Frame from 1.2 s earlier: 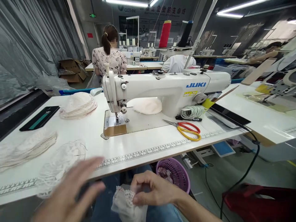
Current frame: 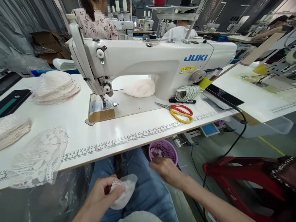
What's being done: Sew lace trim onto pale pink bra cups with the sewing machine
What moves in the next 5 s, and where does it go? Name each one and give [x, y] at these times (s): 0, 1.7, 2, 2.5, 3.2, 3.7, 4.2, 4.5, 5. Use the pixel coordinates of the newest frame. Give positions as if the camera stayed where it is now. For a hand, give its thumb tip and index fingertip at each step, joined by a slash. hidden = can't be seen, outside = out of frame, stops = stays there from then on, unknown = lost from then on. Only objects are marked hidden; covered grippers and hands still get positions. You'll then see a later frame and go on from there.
pale lace cup piece with eyelet trim: [123, 191] [126, 193] [124, 196] [120, 213] [114, 213] [116, 210] [114, 190] [112, 172] [96, 121]
right hand: [158, 170]/[153, 175] [141, 179]/[140, 183] [141, 206]/[133, 177] outside/[129, 213] [124, 215]/[122, 210] [127, 213]/[126, 207] [122, 189]/[118, 181] [119, 168]/[118, 170] [103, 113]/[106, 120]

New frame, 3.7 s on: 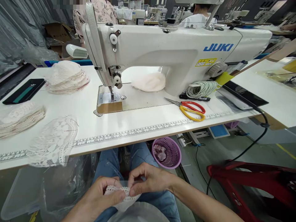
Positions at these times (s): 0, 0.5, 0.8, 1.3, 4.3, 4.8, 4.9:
pale lace cup piece with sheer mesh: [53, 142] [53, 142] [53, 142] [53, 142] [53, 142] [62, 141] [64, 144]
pale lace cup piece with eyelet trim: [122, 197] [122, 178] [120, 161] [105, 112] hidden hidden hidden
left hand: [127, 190]/[122, 198] [129, 170]/[121, 166] [123, 156]/[117, 154] [103, 102]/[110, 103] unknown
right hand: [133, 201]/[131, 195] [130, 178]/[126, 170] [127, 159]/[125, 161] [112, 104]/[115, 112] unknown

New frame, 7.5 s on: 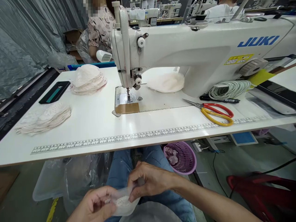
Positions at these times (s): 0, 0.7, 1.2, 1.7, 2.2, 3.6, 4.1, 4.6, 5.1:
pale lace cup piece with sheer mesh: [123, 202] [124, 202] [121, 208] [126, 206] [127, 195] [131, 187] [130, 204] [131, 204] [133, 204]
left hand: [117, 197]/[122, 202] [118, 200]/[114, 216] [110, 206]/[109, 218] [121, 202]/[119, 213] [118, 196]/[105, 208] [116, 190]/[118, 188] [117, 196]/[118, 206] [118, 198]/[117, 209] [114, 207]/[116, 214]
right hand: [130, 207]/[130, 198] [137, 210]/[132, 197] [133, 208]/[131, 200] [139, 204]/[134, 200] [131, 178]/[133, 179] [126, 181]/[128, 182] [126, 192]/[127, 189] [129, 191]/[127, 190] [125, 197]/[127, 197]

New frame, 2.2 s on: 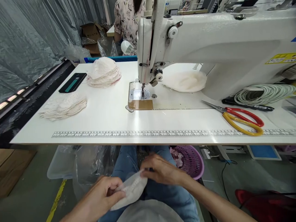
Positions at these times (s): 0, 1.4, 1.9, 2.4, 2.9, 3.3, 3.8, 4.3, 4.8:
pale lace cup piece with sheer mesh: [131, 190] [132, 183] [131, 197] [130, 197] [129, 199] [133, 201] [131, 203] [133, 202] [131, 203]
left hand: [127, 190]/[114, 199] [126, 184]/[127, 183] [127, 190]/[126, 199] [128, 192]/[126, 202] [123, 200]/[125, 206] [130, 205]/[125, 211] [126, 204]/[121, 211] [132, 197]/[125, 207] [132, 205]/[121, 206]
right hand: [140, 175]/[141, 176] [136, 177]/[137, 179] [136, 188]/[136, 185] [139, 187]/[136, 186] [135, 192]/[135, 192] [135, 199]/[135, 195] [134, 201]/[137, 198] [136, 207]/[139, 199] [136, 198]/[138, 197]

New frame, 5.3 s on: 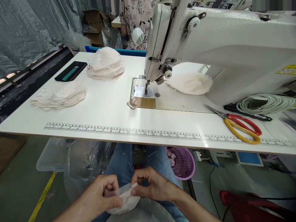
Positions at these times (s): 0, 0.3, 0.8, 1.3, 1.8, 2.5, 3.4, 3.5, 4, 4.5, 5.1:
left hand: [126, 201]/[113, 199] [129, 203]/[121, 199] [127, 199]/[124, 207] [120, 210]/[118, 214] [124, 204]/[123, 211] [126, 198]/[118, 207] [127, 196]/[117, 203] [127, 197]/[117, 202] [132, 198]/[122, 194] [132, 200]/[124, 204] [133, 203]/[123, 204]
right hand: [130, 195]/[134, 192] [133, 198]/[132, 191] [133, 200]/[132, 196] [137, 194]/[135, 193] [135, 200]/[136, 196] [128, 201]/[133, 197] [133, 195]/[133, 195] [134, 194]/[133, 195] [130, 195]/[132, 193] stops

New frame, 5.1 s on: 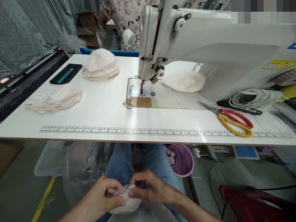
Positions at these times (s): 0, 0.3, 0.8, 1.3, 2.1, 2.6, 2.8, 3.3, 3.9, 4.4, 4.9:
left hand: [131, 201]/[122, 203] [128, 203]/[124, 203] [126, 199]/[122, 204] [121, 201]/[120, 207] [125, 203]/[119, 206] [126, 201]/[118, 206] [124, 201]/[118, 205] [122, 206]/[121, 203] [120, 206]/[120, 214] [115, 208]/[121, 214] [125, 201]/[123, 207]
right hand: [128, 195]/[130, 194] [128, 193]/[131, 194] [127, 199]/[131, 195] [131, 195]/[132, 193] [126, 197]/[130, 196] [127, 202]/[129, 197] [128, 202]/[131, 196] [127, 197]/[129, 197] [130, 200]/[131, 197] [128, 200]/[130, 197] [125, 198]/[129, 198]

